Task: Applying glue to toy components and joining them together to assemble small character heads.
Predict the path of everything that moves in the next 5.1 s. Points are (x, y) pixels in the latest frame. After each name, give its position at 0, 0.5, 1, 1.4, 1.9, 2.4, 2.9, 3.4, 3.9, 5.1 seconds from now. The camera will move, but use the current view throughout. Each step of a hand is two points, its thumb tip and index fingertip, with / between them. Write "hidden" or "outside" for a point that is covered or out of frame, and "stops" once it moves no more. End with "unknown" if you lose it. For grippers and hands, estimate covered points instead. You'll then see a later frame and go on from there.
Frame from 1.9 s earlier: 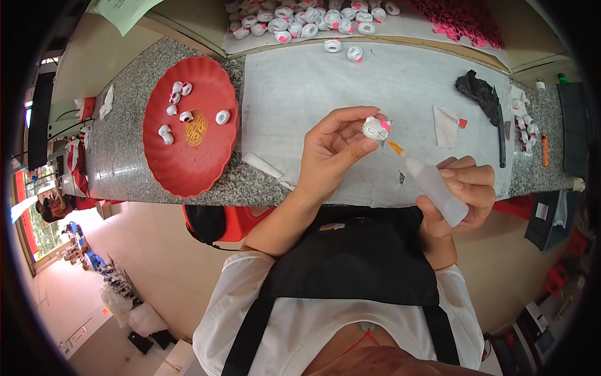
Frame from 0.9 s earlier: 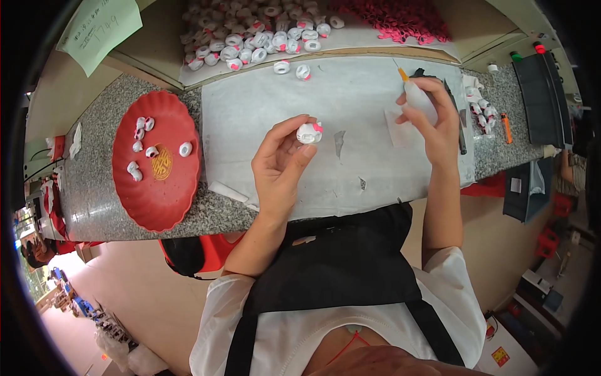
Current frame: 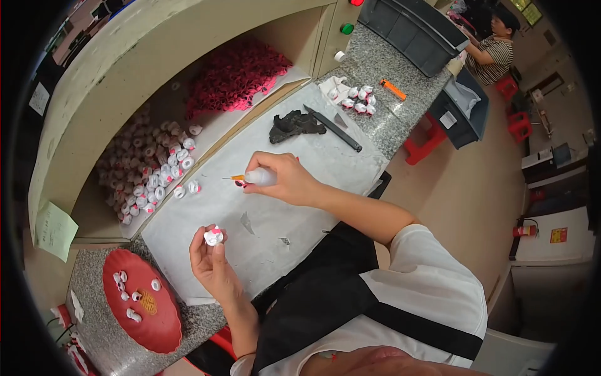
glue bottle with orange nozzle: (260, 177) (262, 232) (257, 238) (254, 245) (255, 245) (259, 262) (258, 232) (268, 224) (265, 260) (258, 271)
white toy head with pink bow: (214, 237) (256, 220) (261, 224) (274, 231) (272, 227) (278, 236) (136, 281) stops
white toy head with pink bow: (194, 187) (194, 187) (194, 187) (194, 187) (194, 187) (194, 187) (194, 187) (218, 237) (226, 241) (230, 243)
small pink and black toy part: (239, 183) (240, 251) (234, 257) (235, 258) (237, 260) hidden hidden hidden hidden hidden
left hand: (218, 243)/(201, 226) (235, 252)/(222, 237) (234, 261)/(223, 244) (235, 268)/(229, 253) (237, 265)/(228, 250) (242, 288)/(236, 277) (182, 236)/(172, 225) (224, 250)/(218, 238) (223, 258)/(208, 239) (226, 261)/(212, 242)
right hand: (250, 184)/(250, 174) (247, 248)/(247, 243) (244, 252)/(241, 237) (244, 263)/(237, 247) (244, 258)/(235, 244) (250, 274)/(245, 261) (256, 247)/(245, 219) (270, 234)/(265, 210) (261, 276)/(270, 248) (254, 284)/(264, 262)

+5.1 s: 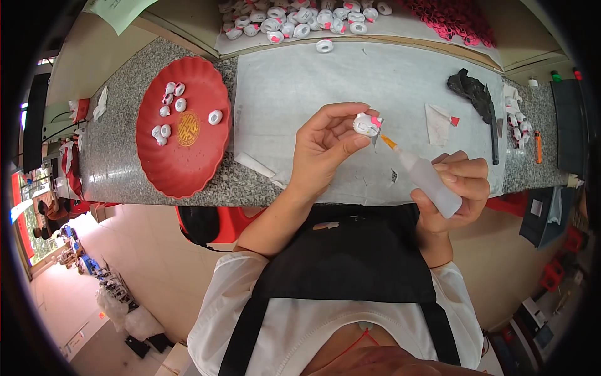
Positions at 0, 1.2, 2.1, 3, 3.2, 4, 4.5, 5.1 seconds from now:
glue bottle with orange nozzle: (428, 182) (454, 84) (412, 116) (434, 144) (432, 143) (422, 144) (421, 149) (416, 150)
white toy head with pink bow: (367, 125) hidden (350, 122) (378, 135) (375, 132) (379, 138) stops
small pink and black toy part: hidden hidden (383, 106) (389, 142) (384, 140) (381, 144) hidden hidden
right hand: (407, 195)/(447, 178) (443, 87)/(451, 71) (385, 115)/(383, 102) (400, 146)/(407, 141) (398, 145)/(408, 137) (391, 150)/(393, 128) (390, 154)/(392, 132) (386, 154)/(385, 130)

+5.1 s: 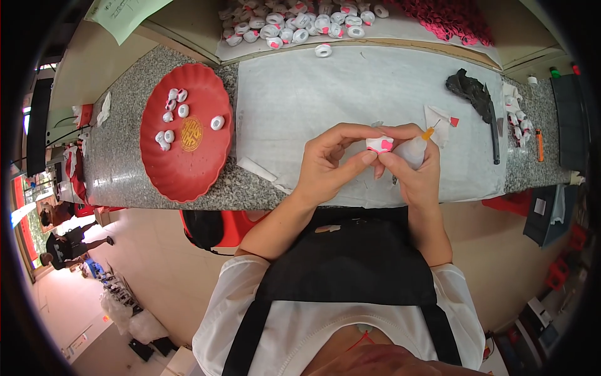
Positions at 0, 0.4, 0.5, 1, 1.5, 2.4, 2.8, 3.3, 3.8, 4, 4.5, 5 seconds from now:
glue bottle with orange nozzle: (412, 151) (384, 155) (395, 176) (420, 159) (389, 158) (459, 170) (413, 187) (417, 187) (420, 187) (416, 189) (410, 188) (422, 181)
white toy head with pink bow: (379, 145) (371, 149) (389, 156) (210, 126) (190, 164) stops
white toy head with pink bow: (323, 51) (323, 51) (323, 51) (323, 51) (338, 75) (366, 127) (371, 131) (370, 131) (371, 133) (372, 134) (374, 137) (376, 130)
left hand: (370, 155)/(376, 134) (345, 171)/(347, 148) (347, 187)/(348, 166) (213, 138)/(185, 133) (287, 90)/(288, 79) (351, 142)/(354, 120) (361, 148)/(358, 116) (363, 145)/(359, 115) unknown
right hand: (383, 156)/(381, 132) (359, 166)/(358, 145) (365, 180)/(367, 159) (397, 154)/(402, 120) (386, 168)/(386, 139) (466, 182)/(478, 150) (396, 211)/(432, 179) (390, 201)/(432, 180) (391, 200)/(435, 181) (390, 205)/(433, 183) (388, 205)/(426, 179) (397, 192)/(437, 173)

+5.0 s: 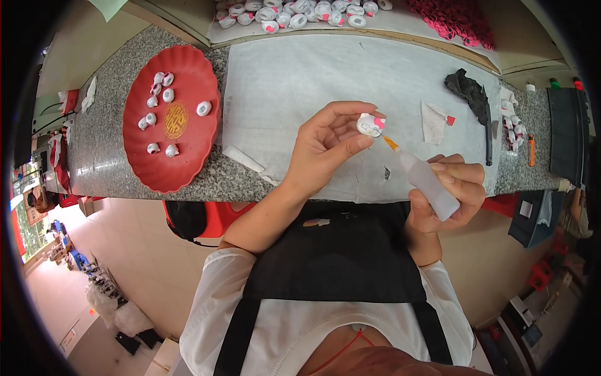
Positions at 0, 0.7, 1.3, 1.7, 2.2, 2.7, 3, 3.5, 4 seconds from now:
glue bottle with orange nozzle: (428, 185) (427, 11) (468, 46) (426, 136) (415, 136) (413, 148) (418, 148) (405, 169) (424, 146)
white toy head with pink bow: (371, 125) (343, 120) (344, 124) (375, 123) (374, 129) (383, 152) (386, 144) (361, 176) (155, 125)
small pink and black toy part: hidden hidden (433, 34) (379, 140) (368, 137) (375, 145) (379, 150) hidden hidden
left hand: (370, 142)/(370, 108) (347, 134)/(342, 103) (350, 139)/(346, 106) (371, 138)/(370, 107) (372, 144)/(371, 116) (369, 159)/(378, 137) (375, 158)/(381, 134) (358, 183)/(361, 157) (194, 107)/(168, 100)
right hand: (400, 196)/(445, 179) (420, 18)/(430, 9) (438, 41)/(440, 41) (394, 142)/(399, 136) (383, 140)/(393, 125) (379, 165)/(383, 139) (385, 157)/(387, 131) (369, 182)/(367, 155) (403, 148)/(410, 98)

